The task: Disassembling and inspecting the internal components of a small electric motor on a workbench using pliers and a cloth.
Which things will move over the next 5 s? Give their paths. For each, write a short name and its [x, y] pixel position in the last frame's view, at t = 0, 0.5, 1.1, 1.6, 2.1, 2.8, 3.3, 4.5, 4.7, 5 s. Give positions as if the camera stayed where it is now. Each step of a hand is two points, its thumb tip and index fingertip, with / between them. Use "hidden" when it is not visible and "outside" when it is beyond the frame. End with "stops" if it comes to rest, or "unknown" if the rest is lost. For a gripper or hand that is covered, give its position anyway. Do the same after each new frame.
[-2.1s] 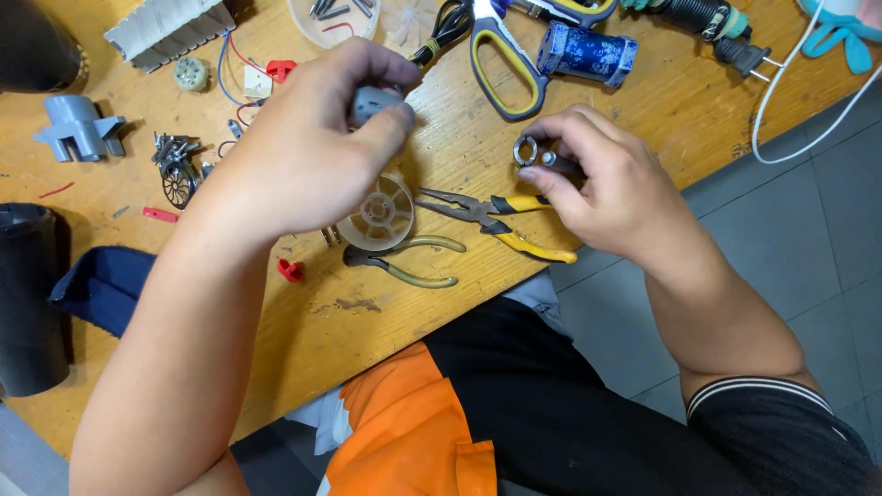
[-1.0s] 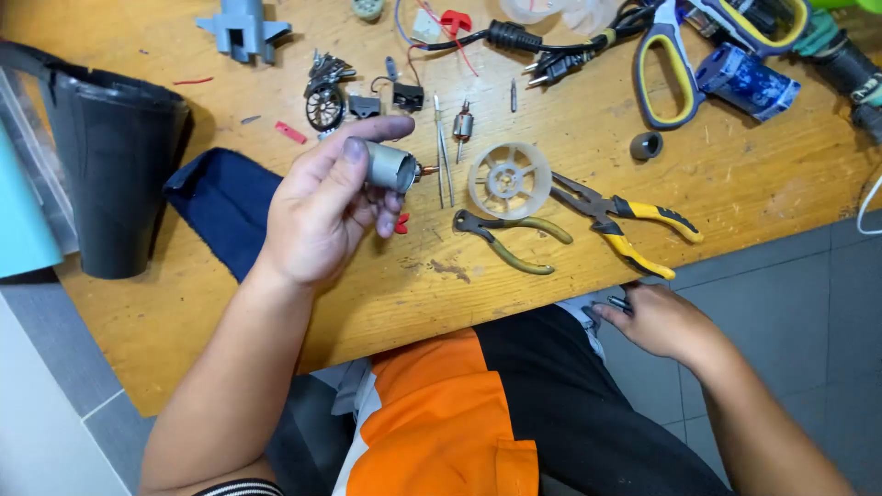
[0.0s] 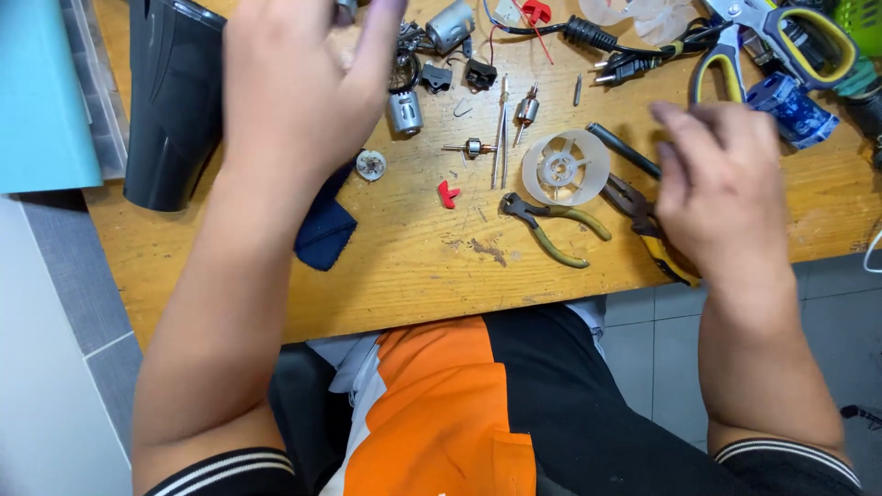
navy blue cloth: [325, 223] [262, 200] [449, 304] [470, 367] [478, 318] [491, 290] [486, 279] [510, 261] [518, 258] [519, 266]
dark curved motor magnet: [695, 152] [689, 155] [415, 344] [439, 402] hidden hidden hidden [515, 280] stops
right hand: [661, 151]/[657, 110] [709, 164]/[720, 139] [464, 334]/[439, 310] [501, 368]/[488, 362] [477, 339]/[464, 291] [496, 288]/[503, 265] [496, 290]/[500, 244] [509, 260]/[516, 261] [532, 267]/[530, 238] [518, 267]/[528, 253]

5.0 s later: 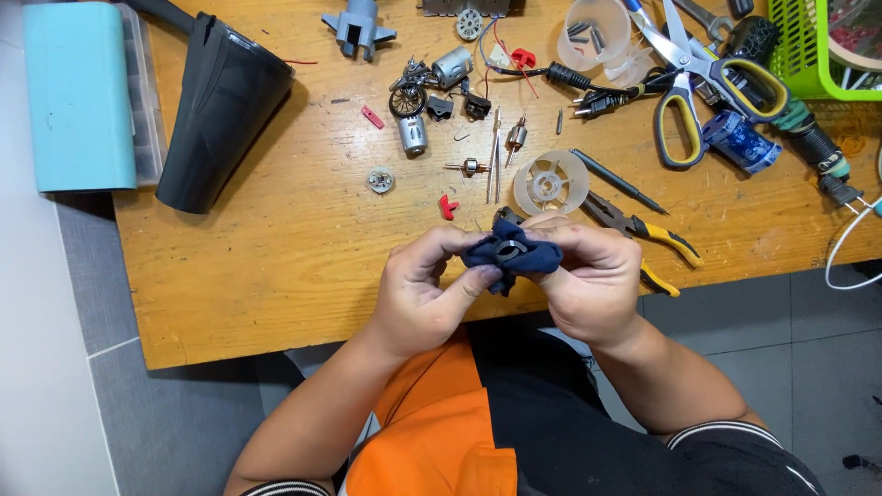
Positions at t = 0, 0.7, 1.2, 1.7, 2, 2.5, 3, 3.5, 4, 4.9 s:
navy blue cloth: [513, 255] [519, 242] [506, 262] [510, 257] [518, 248] [524, 266] [520, 284] [713, 130] [705, 129] [705, 129]
dark curved motor magnet: [504, 249] [507, 252] [503, 256] [498, 259] [496, 261] [489, 256] [483, 251] [478, 246] [493, 253] [525, 264]
dark curved motor magnet: hidden hidden hidden hidden hidden hidden hidden [487, 244] [500, 255] [531, 269]
left hand: [501, 269]/[496, 239] [496, 259]/[496, 243] [483, 264]/[494, 243] [485, 287]/[502, 279] [479, 264]/[477, 251] [500, 291]/[512, 279] [506, 278]/[514, 282] [482, 265]/[490, 228] [492, 275]/[493, 237] [508, 255]/[523, 234]
right hand: [512, 258]/[520, 246] [518, 250]/[518, 226] [506, 269]/[494, 233] [522, 251]/[502, 241] [525, 245]/[518, 226] [518, 295]/[548, 268] [519, 287]/[528, 285] [702, 160]/[768, 87] [500, 262]/[496, 235] [517, 279]/[537, 251]

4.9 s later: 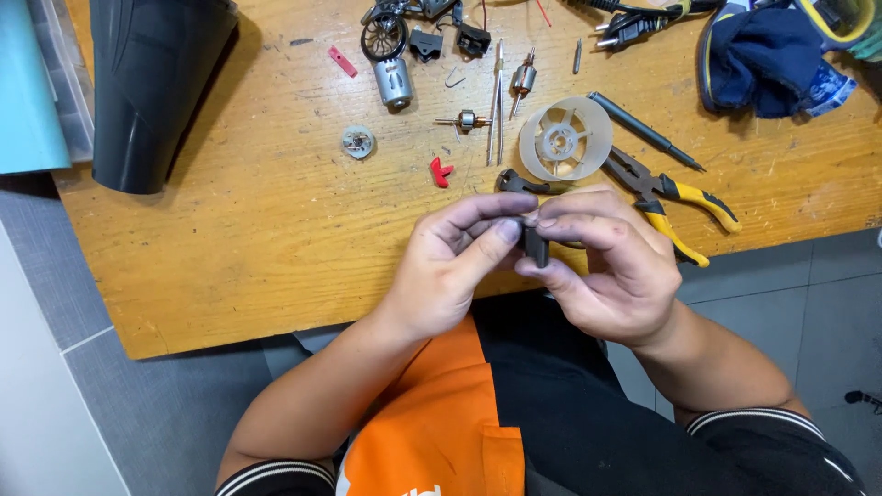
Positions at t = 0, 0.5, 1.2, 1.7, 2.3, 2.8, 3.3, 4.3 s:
dark curved motor magnet: [531, 241] [498, 226] [547, 210] [519, 213] [593, 255] [752, 17] outside [471, 163]
dark curved motor magnet: [539, 248] [530, 226] [561, 211] [527, 217] [607, 257] [778, 12] outside [605, 96]
left hand: [511, 229]/[529, 202] [467, 222]/[499, 201] [493, 233]/[509, 210] [496, 223]/[506, 188] [588, 282]/[589, 189] [360, 44]/[363, 15] [358, 64]/[368, 46] [487, 184]/[493, 159]
right hand: [522, 263]/[546, 229] [524, 251]/[546, 207] [560, 215]/[558, 196] [587, 258]/[557, 212] [610, 260]/[605, 222] [712, 55]/outside outside [575, 139]/[587, 73]

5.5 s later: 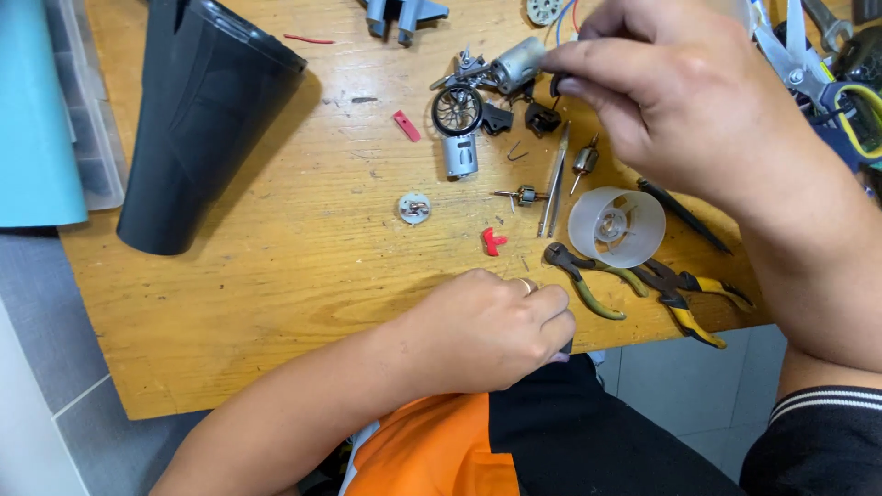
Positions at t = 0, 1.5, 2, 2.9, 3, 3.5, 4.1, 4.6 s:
dark curved motor magnet: [566, 346] [527, 226] [521, 214] hidden hidden hidden [525, 189] [532, 198]
dark curved motor magnet: [558, 85] [537, 183] [488, 192] [418, 204] [418, 208] [455, 192] [633, 178] [543, 207]
left hand: [562, 339]/[538, 331] [540, 239]/[526, 203] [533, 236]/[522, 192] [548, 280]/[555, 293] [551, 280]/[554, 293] [554, 279]/[555, 287] [520, 204]/[558, 164] [530, 210]/[552, 172]
right hand: [566, 70]/[550, 57] [543, 168]/[550, 153] unknown

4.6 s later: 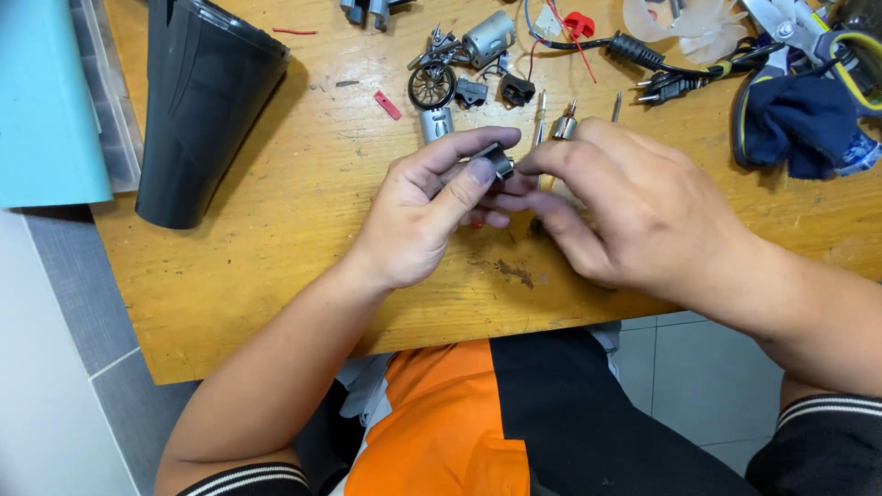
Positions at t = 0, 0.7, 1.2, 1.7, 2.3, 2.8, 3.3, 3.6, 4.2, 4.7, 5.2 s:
dark curved motor magnet: [493, 161] [380, 93] [519, 197] [546, 225] [542, 247] [476, 260] [495, 256] [489, 255] [475, 256] [475, 256] [488, 272]
dark curved motor magnet: [504, 169] [393, 102] [538, 207] [571, 240] [565, 259] [553, 296] [561, 241] [549, 261] [521, 265] [497, 253] [501, 269]
left hand: [488, 171]/[514, 137] [366, 88]/[398, 61] [501, 195]/[518, 176] [533, 227]/[546, 200] [539, 251]/[554, 224] [485, 279]/[485, 248] [498, 272]/[493, 240] [494, 273]/[488, 233] [425, 274]/[410, 242] [399, 260]/[395, 234] [494, 309]/[474, 245]
right hand: [534, 199]/[521, 164] [460, 79]/[449, 24] [533, 216]/[514, 159] [559, 250]/[557, 195] [548, 267]/[540, 223] [551, 306]/[539, 279] [557, 252]/[551, 221] [543, 268]/[545, 237] [515, 266]/[515, 243] [495, 261]/[488, 228] [508, 293]/[510, 242]

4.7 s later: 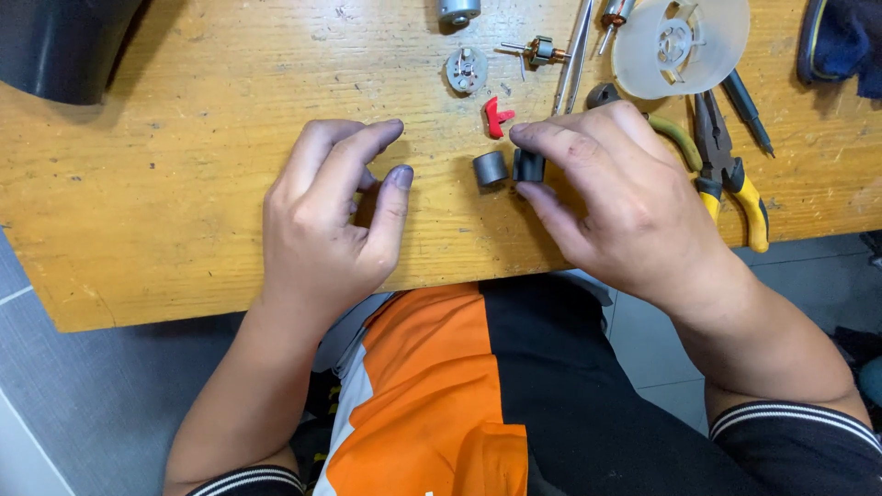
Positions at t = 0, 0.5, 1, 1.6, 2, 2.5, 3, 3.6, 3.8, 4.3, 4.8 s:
dark curved motor magnet: [489, 169] [508, 194] [489, 173] [483, 171] [496, 168] [494, 165] [494, 167] [432, 160] [437, 159] [452, 172] [453, 175]
dark curved motor magnet: [529, 165] [529, 188] [592, 163] [590, 188] [560, 180] [533, 170] [520, 169] [510, 179] [513, 177] [506, 177] [491, 175]
left hand: [398, 170]/[394, 135] [518, 237]/[502, 152] [477, 193]/[488, 158] [480, 205]/[483, 142] [503, 188]/[494, 148] [493, 185]/[503, 125] [481, 214]/[502, 127] [456, 188]/[377, 138] [450, 170]/[432, 141] [450, 185]/[459, 134] [449, 186]/[464, 143]
right hand: [522, 177]/[523, 129] [533, 219]/[546, 152] [588, 176]/[602, 138] [579, 192]/[588, 164] [553, 183]/[558, 161] [527, 184]/[544, 148] [513, 182]/[531, 145] [500, 195]/[524, 157] [506, 194]/[530, 156] [498, 195]/[521, 152] [483, 192]/[504, 146]

